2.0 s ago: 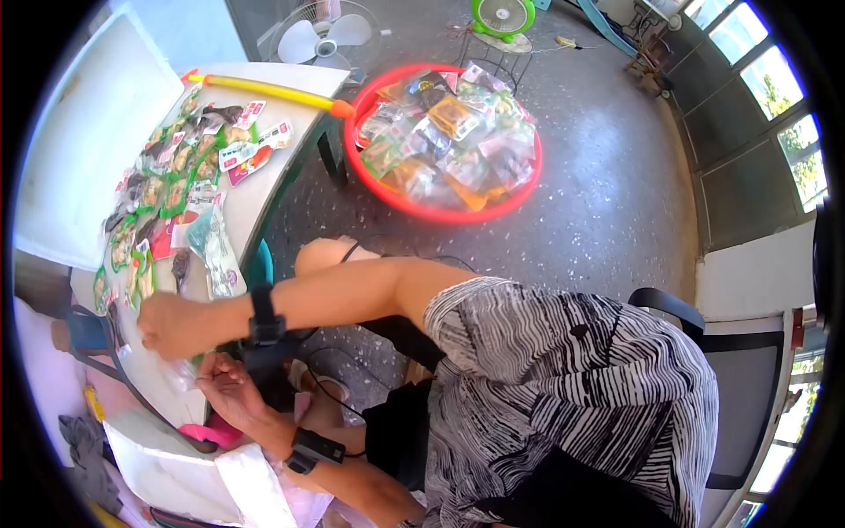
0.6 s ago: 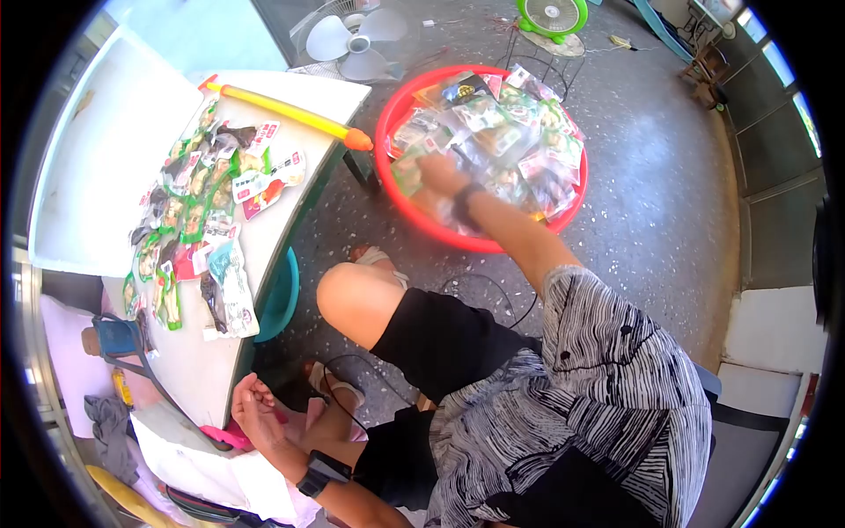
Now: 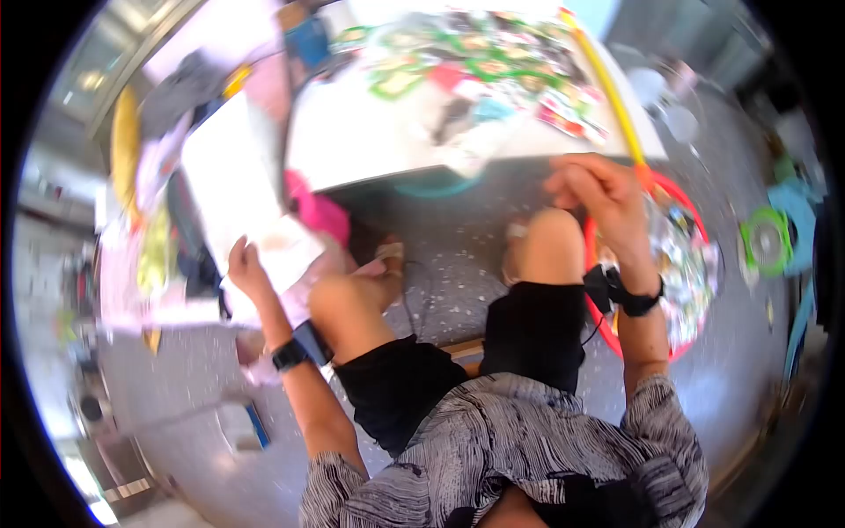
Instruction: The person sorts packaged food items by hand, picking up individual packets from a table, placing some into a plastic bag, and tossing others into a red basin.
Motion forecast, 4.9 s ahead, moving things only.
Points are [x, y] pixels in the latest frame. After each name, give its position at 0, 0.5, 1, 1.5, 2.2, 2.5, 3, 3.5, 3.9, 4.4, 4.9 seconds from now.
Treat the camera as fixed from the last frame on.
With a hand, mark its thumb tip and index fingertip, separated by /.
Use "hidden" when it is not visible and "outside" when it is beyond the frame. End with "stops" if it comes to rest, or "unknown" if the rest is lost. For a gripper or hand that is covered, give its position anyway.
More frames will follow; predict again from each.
clear zip bag: hidden hidden hidden [387, 147] [385, 162] [385, 154] [361, 140] [363, 128] [355, 126] [341, 133] [352, 131]
teal and white snack packet: [478, 132] [478, 132] [478, 132] [478, 132] [478, 132] [478, 132] [478, 132] [478, 132] [478, 132] [482, 140] [479, 154]
left hand: [249, 246]/[243, 238] [243, 242]/[240, 239] [228, 224]/[231, 229] [379, 147]/[365, 141] [380, 150]/[387, 152] [373, 154]/[373, 159] [342, 146]/[340, 145] [353, 160]/[353, 158] [336, 154]/[334, 143] [329, 157]/[328, 147] [350, 163]/[350, 153]
right hand: [571, 169]/[553, 164] [359, 141]/[351, 149] [366, 164]/[360, 172] [391, 134]/[392, 147] [386, 130]/[391, 141] [380, 141]/[387, 153] [392, 146]/[402, 144] [401, 117]/[399, 126] [382, 132]/[386, 123] [510, 126]/[492, 107] [513, 151]/[500, 132]

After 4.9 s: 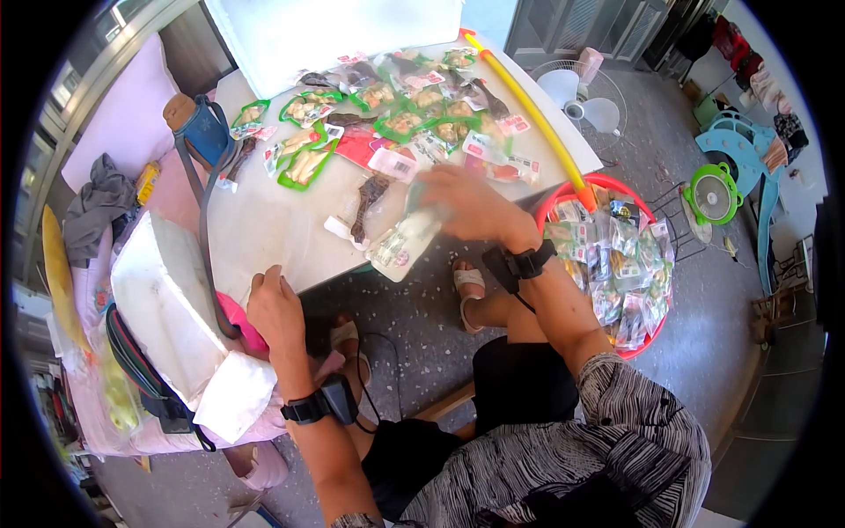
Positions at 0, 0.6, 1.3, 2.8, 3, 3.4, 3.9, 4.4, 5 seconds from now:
teal and white snack packet: [409, 231] [372, 257] [317, 249] [265, 227] [269, 227] [265, 232] stops
white and purple snack packet: hidden [426, 164] [426, 164] [426, 164] [426, 164] [426, 164] [427, 151] [399, 171] [380, 159]
clear packet of dark meat: [371, 195] [371, 195] [371, 195] [371, 195] [371, 195] [359, 208] [346, 198] stops
left hand: [278, 280]/[275, 268] [294, 278]/[289, 268] [297, 278]/[296, 256] [271, 282]/[258, 266] [267, 285]/[255, 270] [254, 290]/[243, 276] [246, 292]/[237, 277] [242, 295]/[234, 284] [254, 296]/[245, 288]
right hand: [445, 220]/[426, 204] [401, 232]/[402, 236] [335, 247]/[324, 239] [300, 266]/[295, 257] [354, 211]/[343, 197] [379, 223]/[347, 206] [403, 185]/[403, 164] [406, 190]/[410, 161] [393, 185]/[395, 155]

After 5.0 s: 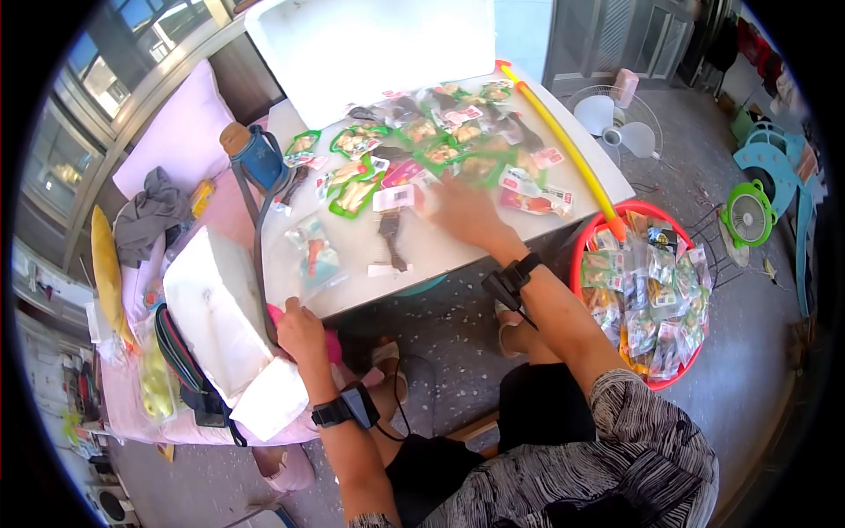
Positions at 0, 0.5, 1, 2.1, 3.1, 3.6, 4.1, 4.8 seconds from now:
clear zip bag: [313, 261] [315, 260] [315, 265] [312, 268] [328, 263] [311, 301] [282, 283] [327, 314]
teal and white snack packet: [314, 253] [314, 253] [309, 256] [320, 269] [348, 289] [364, 319] [322, 286] [297, 244]
left hand: [302, 310]/[294, 302] [313, 303]/[306, 294] [331, 304]/[317, 287] [334, 301]/[328, 287] [323, 303]/[319, 290] [296, 308]/[292, 293] [319, 303]/[309, 298] [331, 326]/[315, 323]
right hand: [434, 215]/[436, 187] [377, 274]/[372, 262] [340, 301]/[327, 285] [340, 293]/[352, 289] [347, 294]/[345, 299] [380, 319]/[362, 330] [348, 273]/[341, 272] [332, 230]/[330, 214]

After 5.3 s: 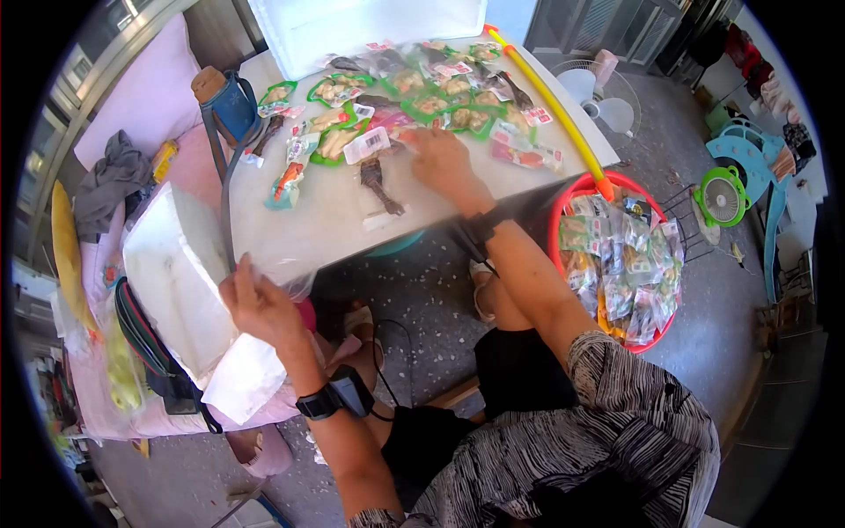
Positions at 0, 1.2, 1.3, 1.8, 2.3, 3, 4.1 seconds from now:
clear zip bag: [280, 282] [268, 262] [268, 264] [267, 261] [269, 260] [271, 269] [321, 228]
white and purple snack packet: [407, 135] [437, 165] [437, 147] [302, 172] [271, 176] stops
white and purple snack packet: [526, 154] [526, 154] [526, 154] [526, 154] [526, 154] [396, 160] [285, 207]
clear packet of dark meat: [374, 176] [374, 176] [374, 176] [374, 176] [374, 176] [374, 176] [436, 177]
left hand: [258, 281]/[245, 254] [289, 271]/[286, 255] [290, 273]/[286, 256] [296, 272]/[293, 253] [294, 270]/[290, 253] [299, 264]/[298, 251] [352, 228]/[345, 211]
right hand: [419, 157]/[420, 136] [463, 140]/[466, 152] [467, 130]/[469, 143] [318, 187]/[314, 172] [425, 146]/[433, 117] [412, 165]/[409, 169] [467, 159]/[461, 158]

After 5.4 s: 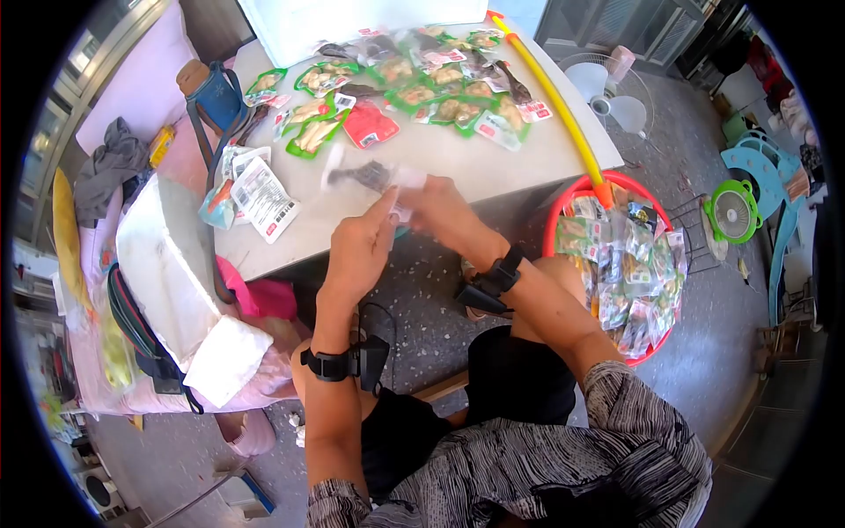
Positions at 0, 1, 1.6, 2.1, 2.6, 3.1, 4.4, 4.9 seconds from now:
clear zip bag: [357, 191] [333, 192] [314, 192] [315, 191] [320, 193] [329, 190] [313, 198] [313, 202]
clear packet of dark meat: [370, 176] [332, 177] [324, 179] [324, 180] [325, 180] [334, 180] [322, 184] [319, 188]
clear packet of dark meat: [359, 91] [359, 91] [357, 92] [358, 65] [420, 158] [469, 156] [392, 239] [325, 211]
left hand: [389, 224]/[393, 197] [383, 232]/[346, 200] [352, 244]/[322, 213] [349, 245]/[323, 217] [353, 241]/[336, 223] [355, 241]/[339, 219] [351, 237]/[345, 232] [345, 247]/[340, 243]
right hand: [394, 194]/[389, 201] [425, 157]/[420, 165] [383, 107]/[386, 98] [397, 55]/[399, 65] [463, 152]/[456, 155] [466, 102]/[478, 97] [422, 246]/[412, 239] [355, 221]/[361, 226]

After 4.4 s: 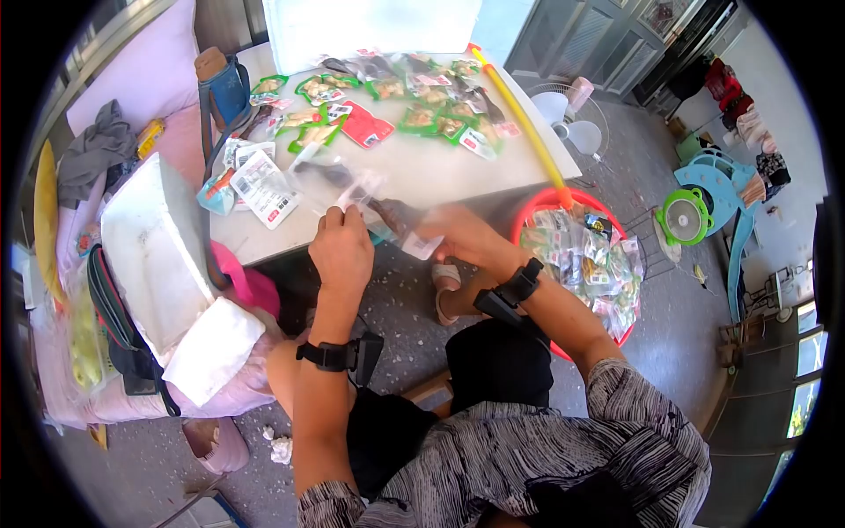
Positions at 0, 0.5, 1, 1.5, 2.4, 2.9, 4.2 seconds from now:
clear zip bag: [327, 182] [325, 187] [317, 190] [315, 186] [308, 190] stops
clear packet of dark meat: [334, 173] [329, 177] [322, 179] [323, 178] [314, 181] [311, 178] hidden
clear packet of dark meat: [399, 220] [336, 194] [309, 196] [312, 193] [299, 201] [294, 197] hidden
clear packet of dark meat: [494, 112] [494, 112] [494, 112] [495, 112] [427, 229] [373, 219] [307, 188]
left hand: [359, 220]/[354, 215] [351, 230]/[347, 226] [341, 234]/[338, 214] [343, 234]/[334, 217] [344, 227]/[341, 229] [345, 228]/[342, 225] [323, 219]/[331, 242]
right hand: [424, 228]/[413, 224] [364, 206]/[366, 212] [355, 212]/[357, 227] [493, 119]/[503, 123] [460, 214]/[450, 219] [400, 208]/[391, 213] [361, 169]/[363, 169]

